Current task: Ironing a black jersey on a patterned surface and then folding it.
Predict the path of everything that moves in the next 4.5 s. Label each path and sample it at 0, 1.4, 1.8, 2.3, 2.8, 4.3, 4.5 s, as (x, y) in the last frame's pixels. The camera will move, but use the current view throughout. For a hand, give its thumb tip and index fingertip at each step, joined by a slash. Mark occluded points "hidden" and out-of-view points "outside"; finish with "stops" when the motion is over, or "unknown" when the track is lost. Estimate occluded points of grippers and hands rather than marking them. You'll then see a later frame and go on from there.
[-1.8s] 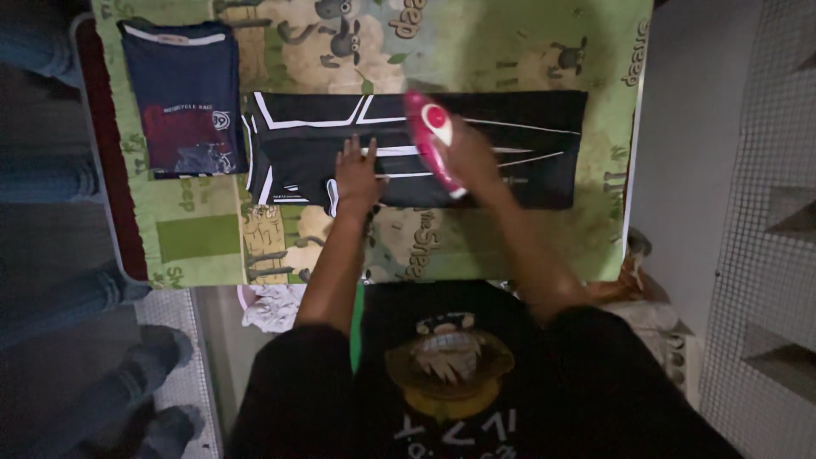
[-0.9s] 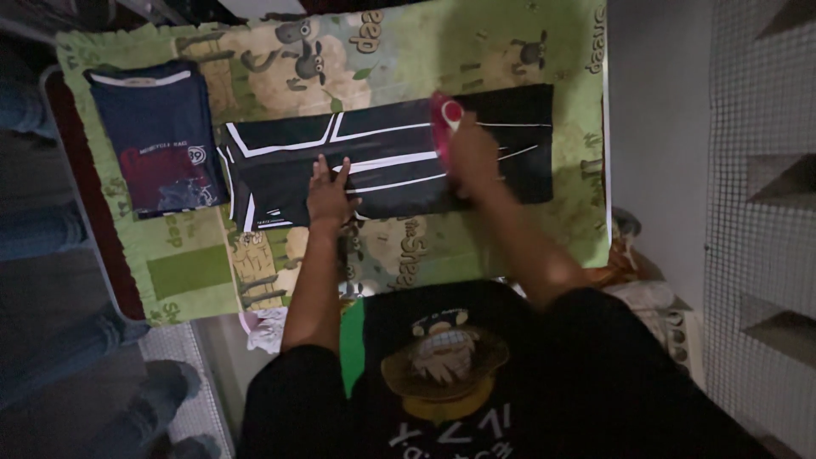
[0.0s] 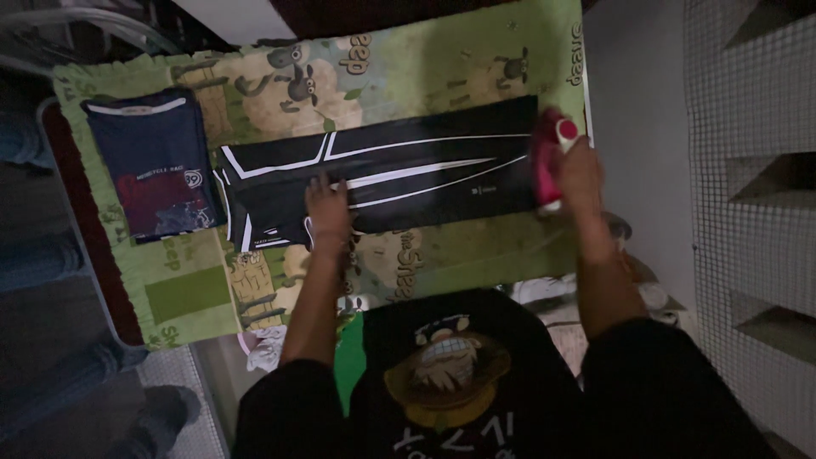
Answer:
red and white iron: (553, 159) (504, 124) (544, 112) (555, 128) (561, 116) (475, 169) (474, 182)
left hand: (355, 208)/(343, 178) (416, 218)/(421, 185) (416, 208)/(420, 183) (417, 202)/(428, 176) (421, 199)/(425, 182) (426, 218)/(407, 189) (429, 219)/(400, 183)
right hand: (553, 147)/(579, 142) (487, 130)/(502, 110) (525, 121)/(538, 105) (536, 150)/(539, 126) (540, 136)/(550, 106) (467, 162)/(484, 163) (468, 179)/(488, 177)

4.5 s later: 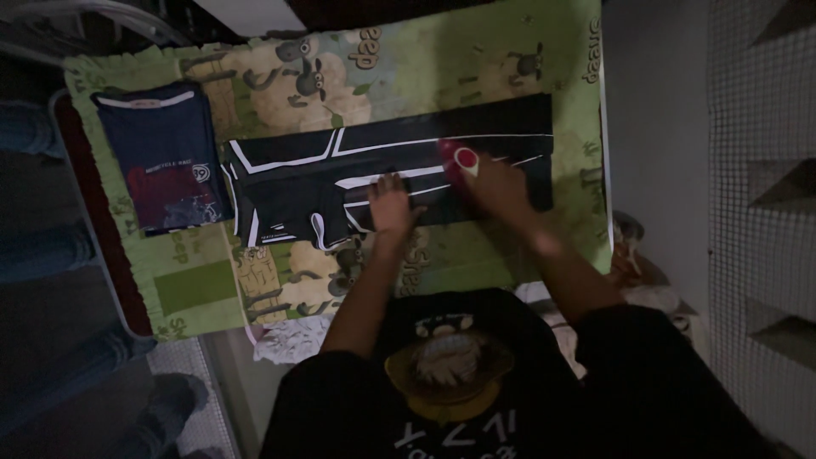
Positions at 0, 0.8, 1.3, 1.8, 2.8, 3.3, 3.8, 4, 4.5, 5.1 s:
red and white iron: (468, 172) (582, 171) (431, 130) (342, 134) (265, 131) (275, 138) (325, 131) (328, 125) (336, 138) (424, 138)
black jersey with white stripes: (390, 171) (390, 171) (373, 170) (368, 167) (369, 167) (384, 160) (399, 154) (401, 153) (402, 146) (397, 156)
left hand: (423, 209)/(395, 171) (410, 208)/(382, 174) (355, 221)/(341, 207) (342, 239)/(332, 239) (331, 236)/(322, 238) (327, 234)/(320, 233) (324, 231)/(312, 227) (319, 229)/(309, 227) (326, 227)/(301, 218) (320, 226)/(295, 221)
right hand: (462, 169)/(483, 168) (578, 161)/(601, 162) (415, 139)/(431, 119) (327, 146)/(347, 128) (256, 139)/(275, 117) (274, 147)/(279, 127) (316, 137)/(339, 118) (318, 133)/(334, 116) (326, 143)/(348, 127) (406, 135)/(436, 133)

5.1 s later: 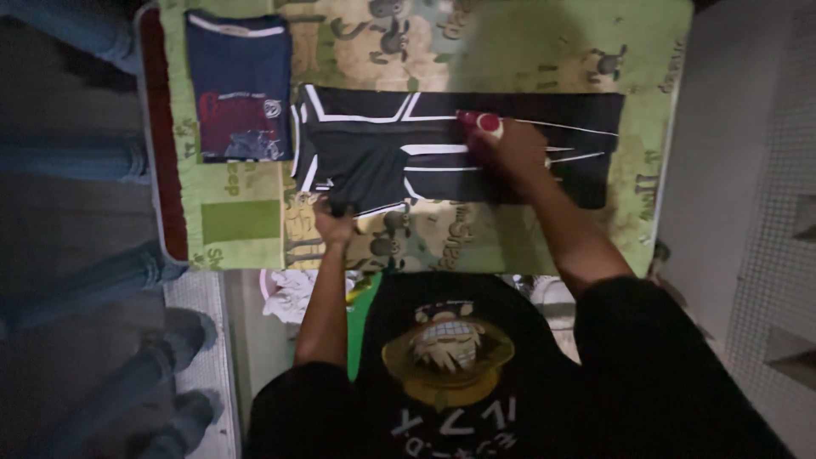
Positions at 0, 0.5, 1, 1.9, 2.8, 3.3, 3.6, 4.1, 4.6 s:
red and white iron: (492, 140) (560, 169) (611, 185) (661, 149) (641, 176) (682, 145) stops
black jersey with white stripes: (446, 149) (455, 154) (455, 154) (455, 154) (455, 154) (463, 149) (462, 147) (467, 132) (448, 130)
left hand: (352, 204)/(327, 194) (423, 201)/(408, 169) (458, 216)/(454, 183) (482, 242)/(485, 226) (474, 246)/(474, 229) (391, 213)/(384, 205) (361, 210)/(350, 203) (369, 203)/(370, 193) (351, 198)/(355, 186)
right hand: (474, 133)/(501, 137) (565, 155)/(584, 165) (632, 182)/(654, 181) (668, 175)/(682, 171) (626, 199)/(656, 189) (582, 213)/(610, 207) (443, 219)/(445, 198) (419, 188)/(420, 182) (419, 178)/(418, 170)

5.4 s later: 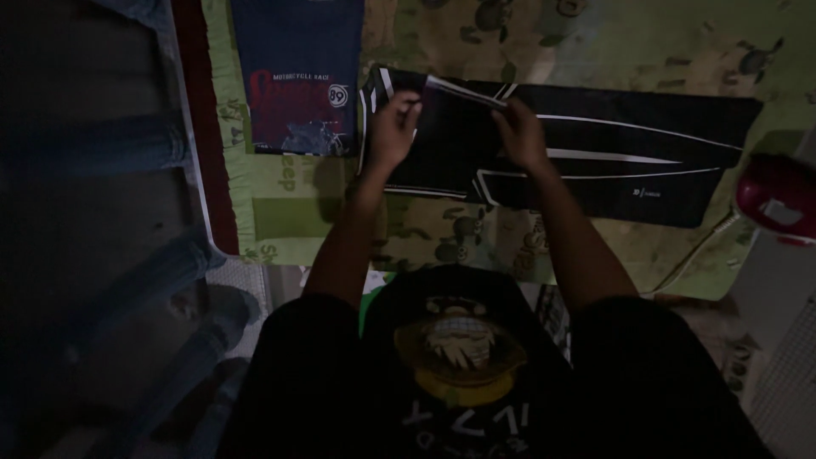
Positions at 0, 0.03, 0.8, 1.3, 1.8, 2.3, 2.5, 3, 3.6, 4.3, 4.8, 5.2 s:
black jersey with white stripes: (548, 149) (549, 148) (560, 150) (549, 144) (549, 144) (549, 144) (549, 144) (549, 144) (549, 144) (549, 144) (590, 149) (575, 152)
left hand: (419, 106)/(414, 97) (419, 106)/(412, 93) (409, 117)/(414, 106) (431, 158)/(435, 135) (407, 157)/(410, 143) (412, 162)/(417, 133) (409, 155)/(406, 128) (425, 168)/(413, 125) (471, 195)/(474, 166) (581, 168)/(589, 159) (707, 108)/(738, 94) (680, 109)/(697, 112)
right hand: (496, 113)/(503, 104) (496, 111)/(504, 101) (491, 92)/(506, 87) (457, 161)/(461, 128) (477, 174)/(497, 135) (462, 180)/(475, 142) (461, 180)/(476, 150) (464, 182)/(481, 145) (597, 203)/(597, 197) (647, 229)/(649, 228) (668, 224)/(655, 230) (671, 224)/(663, 234)

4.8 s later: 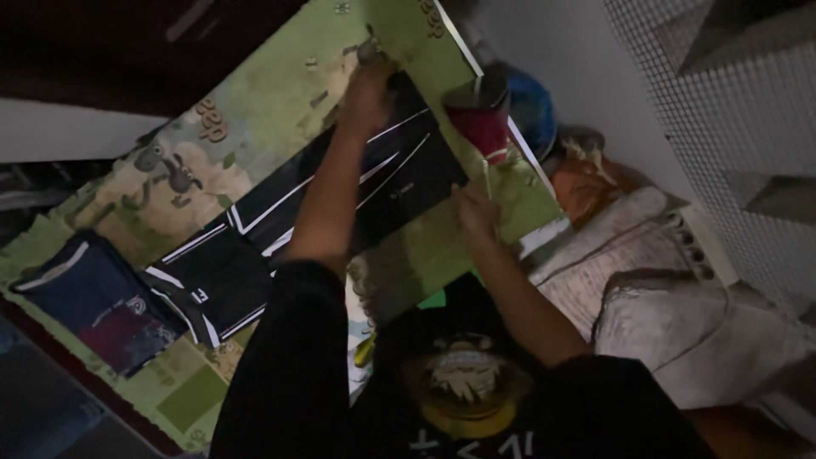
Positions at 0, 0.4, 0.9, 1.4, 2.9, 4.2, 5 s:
black jersey with white stripes: (319, 204) (322, 207) (317, 216) (279, 265) (233, 278) (221, 295) (234, 273)
left hand: (389, 92)/(396, 67) (393, 92)/(410, 83) (404, 82)/(405, 80) unknown
right hand: (454, 188)/(455, 196) (455, 187)/(461, 197) (453, 192)/(459, 197) (373, 249)/(382, 237) (236, 337)/(235, 323) (237, 316)/(238, 305) (274, 327)/(275, 312)

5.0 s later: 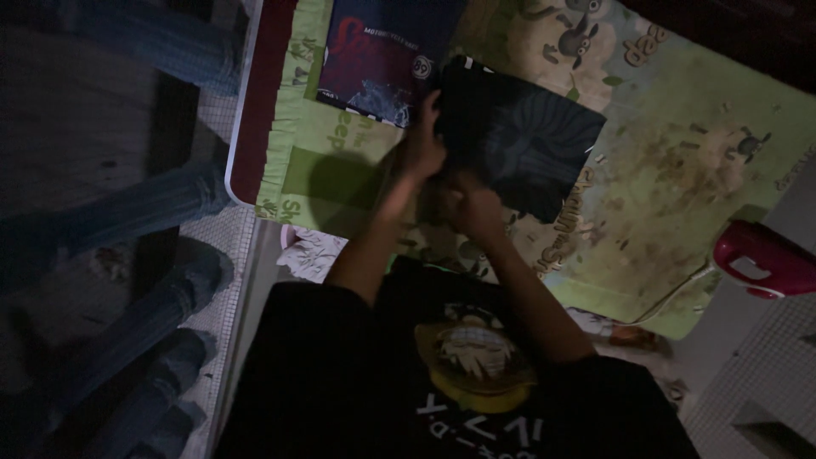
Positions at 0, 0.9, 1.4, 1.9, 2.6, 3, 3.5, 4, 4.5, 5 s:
black jersey with white stripes: (516, 138) (516, 124) (519, 124) (513, 113) (513, 135) (524, 89) (596, 83) (495, 163) (478, 161) (465, 165)
left hand: (440, 140)/(435, 95) (431, 146)/(444, 128) (426, 143)/(438, 119) (443, 168)/(442, 168) (447, 148)/(440, 160) (469, 86)/(454, 71) (489, 114)/(512, 83) (433, 238)/(443, 230) (423, 230)/(420, 215) (422, 224)/(408, 222)
right hand: (448, 195)/(455, 185) (474, 45)/(465, 28) (475, 50)/(471, 31) (469, 38)/(466, 17) (509, 60)/(498, 34) (592, 42)/(578, 6) (672, 111)/(679, 91) (521, 246)/(519, 234) (507, 249)/(518, 239) (489, 242)/(493, 242)

